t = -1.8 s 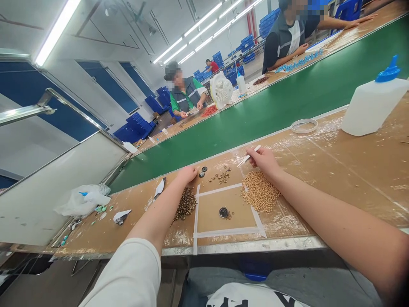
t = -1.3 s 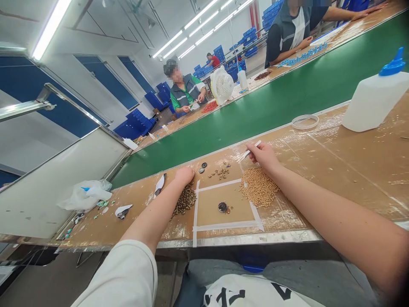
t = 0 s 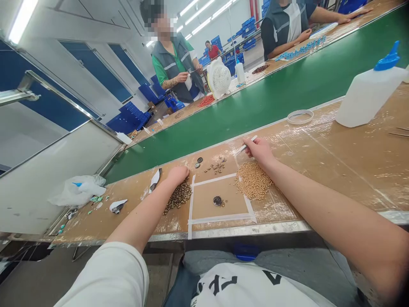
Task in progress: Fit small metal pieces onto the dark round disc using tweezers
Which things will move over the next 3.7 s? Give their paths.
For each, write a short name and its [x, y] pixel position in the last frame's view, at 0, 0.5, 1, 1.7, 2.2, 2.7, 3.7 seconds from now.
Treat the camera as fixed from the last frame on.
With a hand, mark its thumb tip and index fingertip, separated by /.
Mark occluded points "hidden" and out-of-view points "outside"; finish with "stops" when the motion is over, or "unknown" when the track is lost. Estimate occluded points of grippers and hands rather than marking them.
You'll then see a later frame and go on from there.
metal tweezers: [246, 145] [249, 143] [248, 143] [249, 143] [242, 145] [234, 151] [237, 151]
left hand: [188, 170]/[185, 176] [218, 167]/[213, 172] [226, 162]/[219, 166] [199, 173]/[195, 178] [210, 165]/[209, 172] [217, 157]/[221, 163] [220, 157]/[225, 166]
right hand: [244, 139]/[245, 145] [246, 136]/[248, 143] [248, 134]/[250, 141] [240, 141]/[246, 143] [235, 143]/[236, 146] [231, 149]/[230, 152] [234, 150]/[231, 155]

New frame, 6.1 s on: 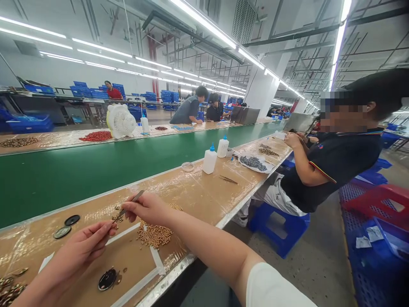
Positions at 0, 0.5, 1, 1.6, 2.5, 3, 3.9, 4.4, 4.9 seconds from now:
right hand: [118, 208]/[124, 217] [102, 220]/[106, 216] [114, 217]/[116, 214] [115, 217]/[118, 218] [115, 221]/[117, 216] [113, 222]/[117, 217] [117, 217]/[124, 219] [108, 227]/[119, 225] [111, 225]/[120, 224]

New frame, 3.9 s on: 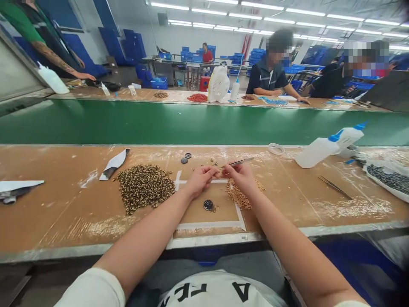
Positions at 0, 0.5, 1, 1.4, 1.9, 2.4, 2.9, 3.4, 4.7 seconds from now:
metal tweezers: [236, 162] [233, 164] [235, 165] [236, 166] [237, 167] [236, 170] [240, 170] [229, 188] [225, 191]
left hand: [219, 168]/[218, 175] [218, 169]/[218, 176] [218, 168]/[218, 176] [218, 170]/[219, 177] [219, 169]/[219, 177] [220, 169]/[219, 177] [217, 168]/[220, 174] [173, 174]/[170, 174] [174, 170]/[172, 170]
right hand: [226, 166]/[224, 169] [220, 169]/[221, 172] [221, 169]/[222, 171] [221, 170]/[223, 175] [222, 171]/[223, 174] [222, 172]/[223, 174] [224, 172]/[225, 179] [216, 195]/[219, 200] [214, 200]/[217, 205]

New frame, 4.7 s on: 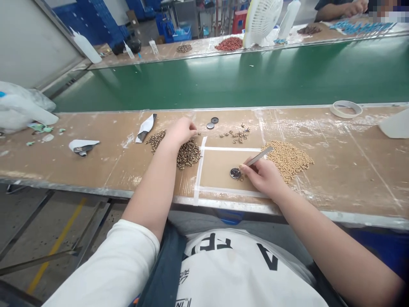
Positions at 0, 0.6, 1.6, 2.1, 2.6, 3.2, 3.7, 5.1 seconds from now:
metal tweezers: [256, 159] [259, 155] [286, 144] [284, 142] [280, 141] [281, 141] [285, 140] [277, 147]
small bronze metal piece: [199, 133] [240, 136] [254, 145] [253, 147] [253, 147] [253, 145] [254, 144] [243, 143]
left hand: [198, 134]/[196, 134] [238, 138]/[235, 136] [254, 145]/[252, 144] [256, 147]/[250, 147] [252, 149]/[249, 147] [254, 147]/[249, 147] [254, 146]/[250, 146] [245, 144]/[241, 150]
right hand: [241, 167]/[244, 173] [242, 165]/[247, 171] [268, 143]/[269, 152] [268, 139]/[266, 153] [264, 140]/[265, 153] [264, 139]/[264, 153] [264, 138]/[264, 154] [256, 153]/[256, 154]

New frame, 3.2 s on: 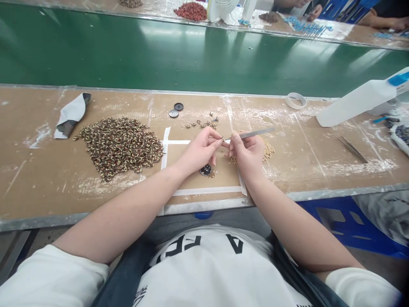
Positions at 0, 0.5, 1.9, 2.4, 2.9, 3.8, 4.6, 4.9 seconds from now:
metal tweezers: [251, 134] [254, 133] [245, 140] [253, 143] [258, 143] [258, 141] [229, 151] [224, 154]
small bronze metal piece: [222, 139] [223, 138] [212, 137] [221, 143] [224, 142] [224, 144] hidden hidden
left hand: [224, 141]/[219, 141] [223, 139]/[219, 140] [214, 138]/[210, 145] [226, 144]/[220, 152] [226, 143]/[225, 149] [226, 145]/[225, 150] [160, 147]/[161, 148] [160, 145]/[161, 147]
right hand: [233, 133]/[233, 148] [234, 131]/[234, 149] [225, 147]/[226, 148] [227, 146]/[225, 146] [232, 143]/[228, 143] [230, 144]/[227, 145] [214, 162]/[213, 165] [211, 165]/[209, 168]

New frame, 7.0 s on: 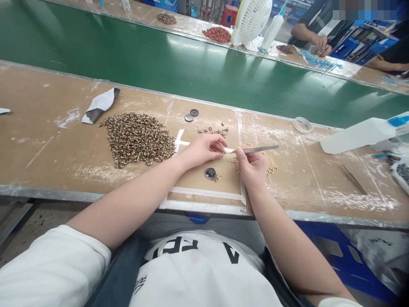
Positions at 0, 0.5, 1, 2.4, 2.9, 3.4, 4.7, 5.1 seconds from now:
metal tweezers: [257, 149] [250, 148] [246, 147] [244, 147] [252, 145] [254, 148] [262, 148] [258, 147]
left hand: [224, 157]/[227, 148] [221, 159]/[229, 151] [221, 159]/[231, 150] [220, 159]/[235, 147] [221, 158]/[232, 147] [209, 144]/[217, 136] [235, 150]/[230, 160] [234, 152]/[228, 162]
right hand: [238, 149]/[234, 154] [230, 150]/[229, 155] [228, 151]/[228, 155] [228, 152]/[228, 157] [233, 147]/[232, 153] [237, 154]/[239, 160] [243, 148]/[237, 151] [242, 150]/[235, 155]

